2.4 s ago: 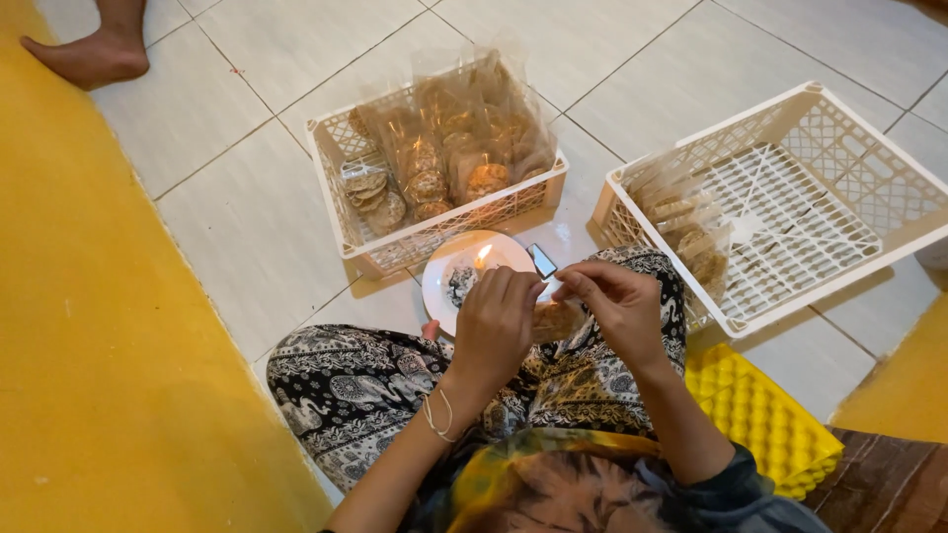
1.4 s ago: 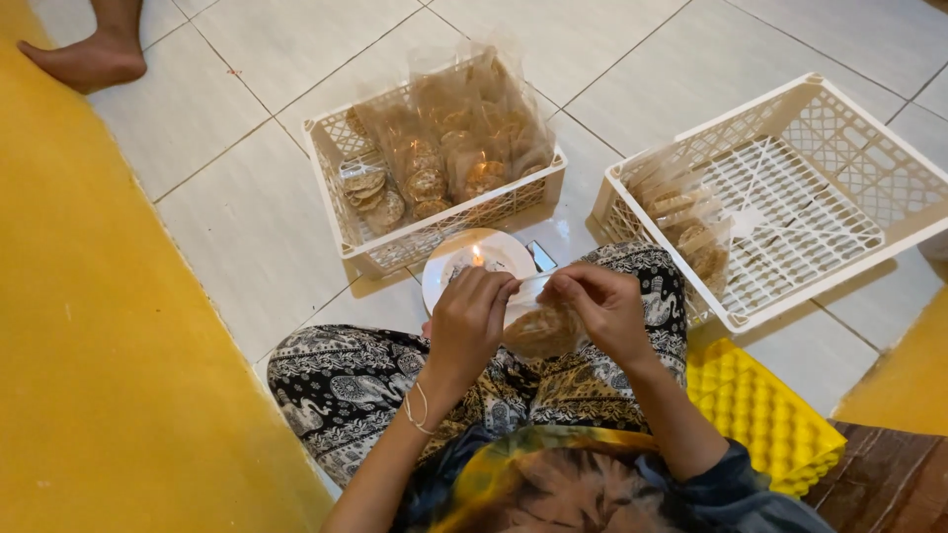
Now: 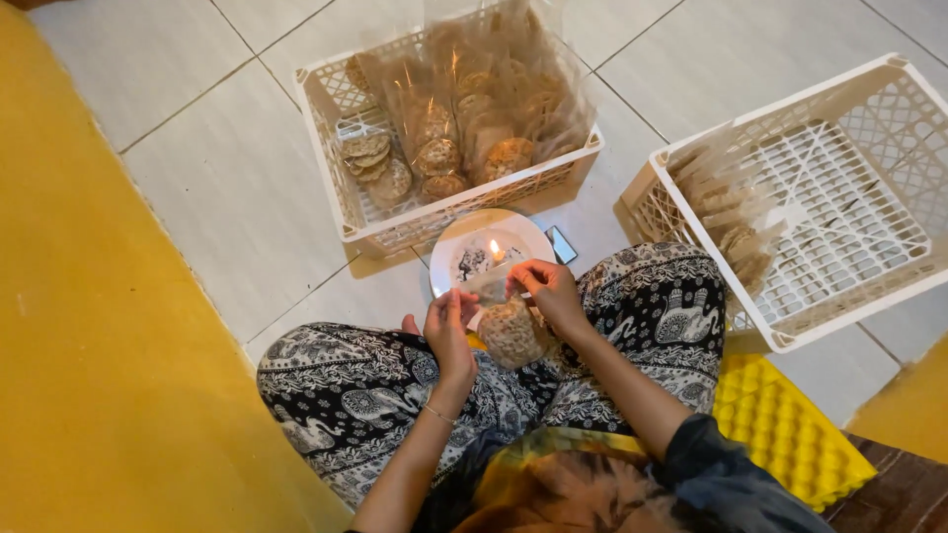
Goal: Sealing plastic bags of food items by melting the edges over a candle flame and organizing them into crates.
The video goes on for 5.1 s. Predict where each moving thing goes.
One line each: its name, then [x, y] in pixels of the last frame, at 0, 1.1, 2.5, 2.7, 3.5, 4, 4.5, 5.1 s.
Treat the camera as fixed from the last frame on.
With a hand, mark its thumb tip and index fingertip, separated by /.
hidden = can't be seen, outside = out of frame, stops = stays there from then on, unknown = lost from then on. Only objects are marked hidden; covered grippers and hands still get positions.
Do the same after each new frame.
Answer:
right hand: [511, 267]/[505, 279] [502, 264]/[498, 272] [507, 259]/[502, 267] [511, 259]/[505, 268] [529, 269]/[523, 269] [530, 266]/[525, 269] [522, 265]/[512, 268] [512, 262]/[504, 272]

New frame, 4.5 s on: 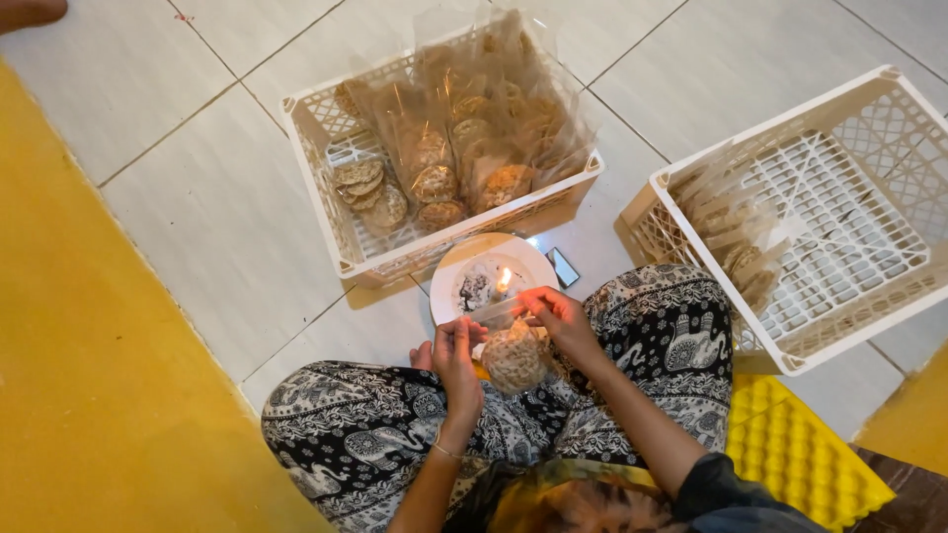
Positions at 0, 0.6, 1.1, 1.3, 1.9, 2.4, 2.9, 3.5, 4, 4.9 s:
clear plastic bag of round crackers: [512, 349] [510, 348] [507, 347] [507, 346] [510, 344] [512, 344] [513, 342] [515, 342] [508, 336] [501, 334]
left hand: [459, 321]/[468, 325] [450, 321]/[459, 325] [447, 322]/[455, 326] [448, 320]/[457, 325] [452, 319]/[462, 322] [459, 315]/[468, 320] [463, 313]/[472, 323] [469, 315]/[477, 327] [479, 319]/[485, 331] [464, 326]/[466, 321]
right hand: [527, 299]/[516, 300] [515, 294]/[508, 304] [513, 293]/[507, 304] [514, 289]/[506, 302] [519, 287]/[512, 299] [524, 285]/[518, 298] [533, 282]/[521, 293] [525, 295]/[526, 304] [513, 325]/[514, 311] [513, 324]/[509, 325]

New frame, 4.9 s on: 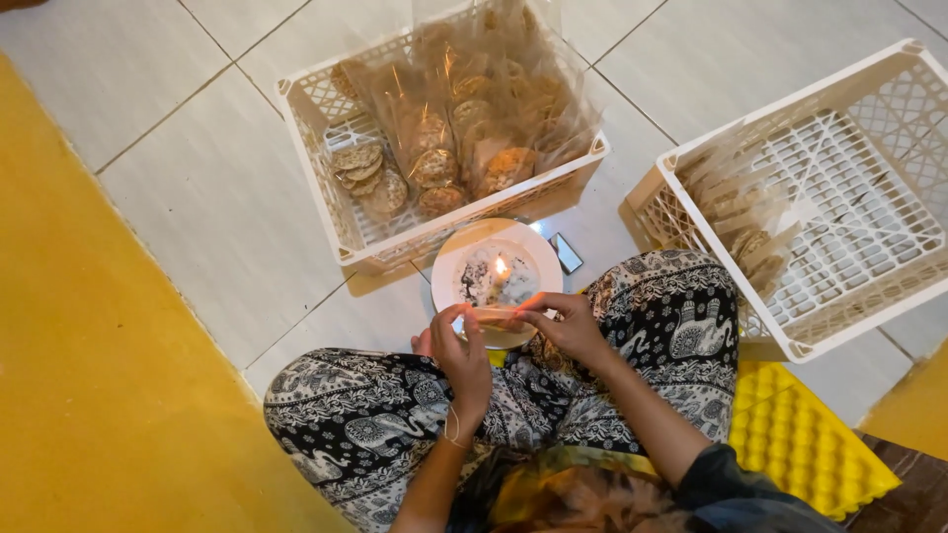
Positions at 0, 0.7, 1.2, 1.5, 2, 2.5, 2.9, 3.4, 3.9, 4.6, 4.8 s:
clear plastic bag of round crackers: [505, 323] [524, 337] [534, 344] [540, 345] [541, 345] [533, 361] [528, 348] [524, 343] [520, 337] stops
left hand: [468, 315]/[469, 309] [513, 328]/[505, 329] [509, 331]/[507, 334] [515, 331]/[512, 334] [514, 329]/[515, 335] [511, 319]/[513, 322] [484, 314]/[481, 310] [468, 312]/[476, 313] [464, 311]/[474, 310] stops
right hand: [517, 313]/[513, 313] [518, 324]/[512, 325] [529, 318]/[519, 320] [538, 315]/[528, 316] [528, 322]/[516, 327] [533, 309]/[522, 325] [533, 289]/[521, 307] [524, 289]/[518, 300] [528, 285]/[518, 299] [526, 274]/[516, 290] [526, 273]/[517, 289]

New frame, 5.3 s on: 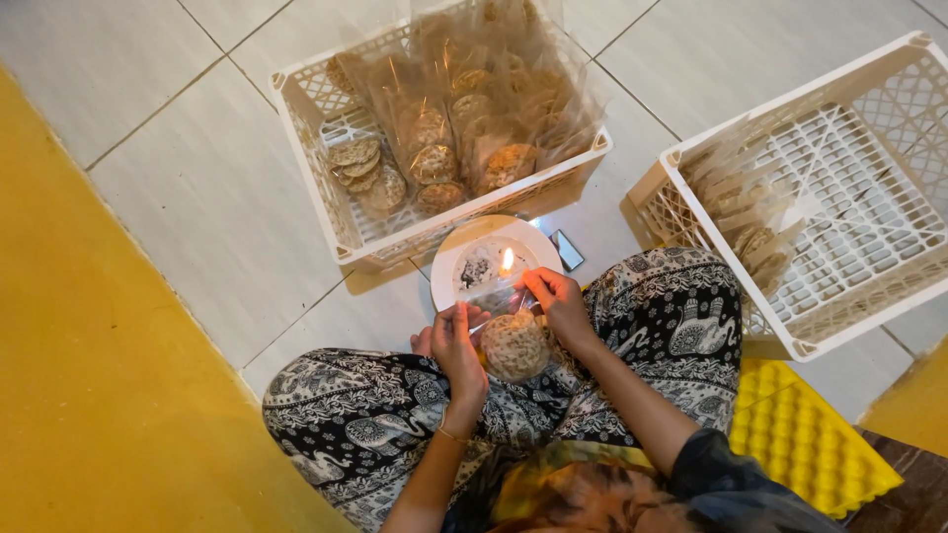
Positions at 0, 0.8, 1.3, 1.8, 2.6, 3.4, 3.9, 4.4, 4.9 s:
left hand: [458, 305]/[467, 308] [459, 304]/[469, 305] [462, 302]/[474, 303] [466, 301]/[476, 302] [470, 307]/[481, 310] [482, 308]/[491, 314] [484, 307]/[494, 316] [486, 308]/[496, 316] [472, 305]/[482, 314]
right hand: [525, 273]/[516, 289] [524, 271]/[516, 287] [528, 268]/[518, 284] [535, 269]/[522, 283] [535, 280]/[528, 291] [533, 289]/[533, 289] [522, 301]/[523, 294] [528, 294]/[530, 297] [537, 288]/[530, 300]

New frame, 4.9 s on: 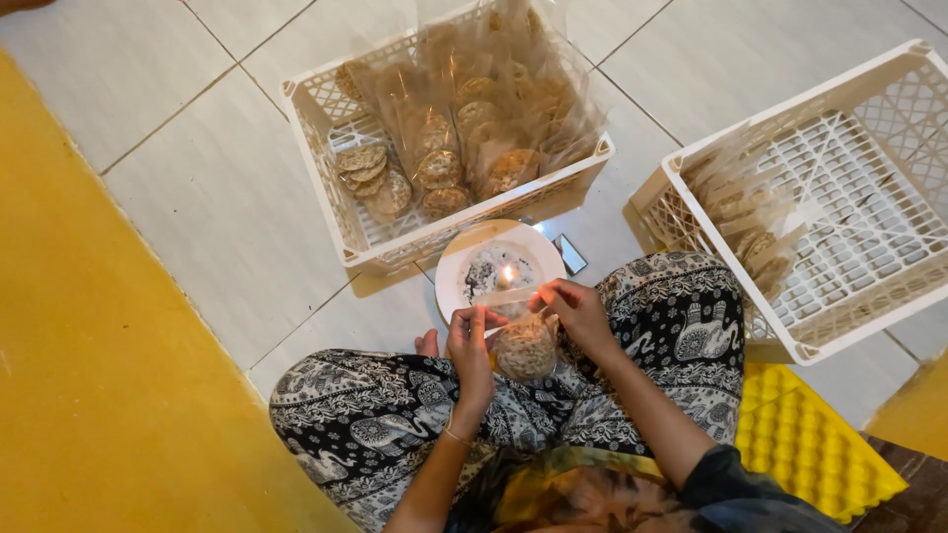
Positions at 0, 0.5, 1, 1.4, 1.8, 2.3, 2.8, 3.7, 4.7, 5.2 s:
left hand: [477, 307]/[486, 316] [471, 303]/[482, 311] [469, 300]/[480, 305] [468, 300]/[478, 303] [469, 298]/[479, 302] [472, 296]/[483, 301] [477, 296]/[488, 302] [484, 302]/[495, 308] [491, 305]/[491, 303] [496, 307]/[495, 306]
right hand: [541, 290]/[533, 301] [534, 278]/[525, 298] [534, 276]/[524, 295] [533, 272]/[525, 291] [534, 272]/[524, 289] [536, 271]/[526, 285] [545, 272]/[534, 286] [550, 284]/[540, 292] [537, 300]/[537, 303] [530, 309]/[529, 305]

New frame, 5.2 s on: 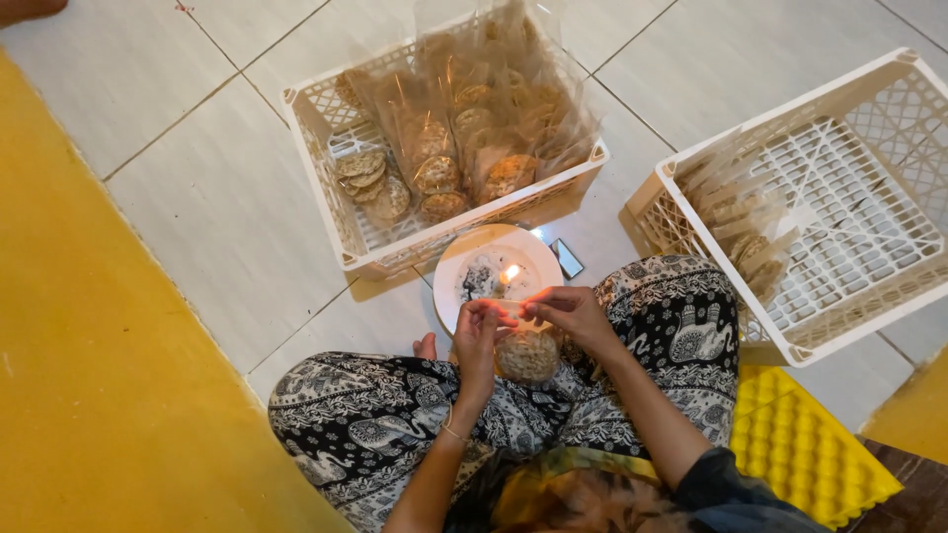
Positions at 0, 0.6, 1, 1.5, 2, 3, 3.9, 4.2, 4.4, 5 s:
clear plastic bag of round crackers: [524, 348] [520, 341] [517, 337] [514, 330] [511, 326] [522, 344] [522, 337] stops
right hand: [527, 308]/[525, 305] [524, 314]/[519, 312] [516, 327]/[513, 313] [522, 316]/[519, 317] [530, 316]/[519, 306] [535, 287]/[520, 303] [535, 275]/[521, 291] [536, 274]/[521, 292] [537, 275]/[523, 292] [545, 277]/[529, 292]

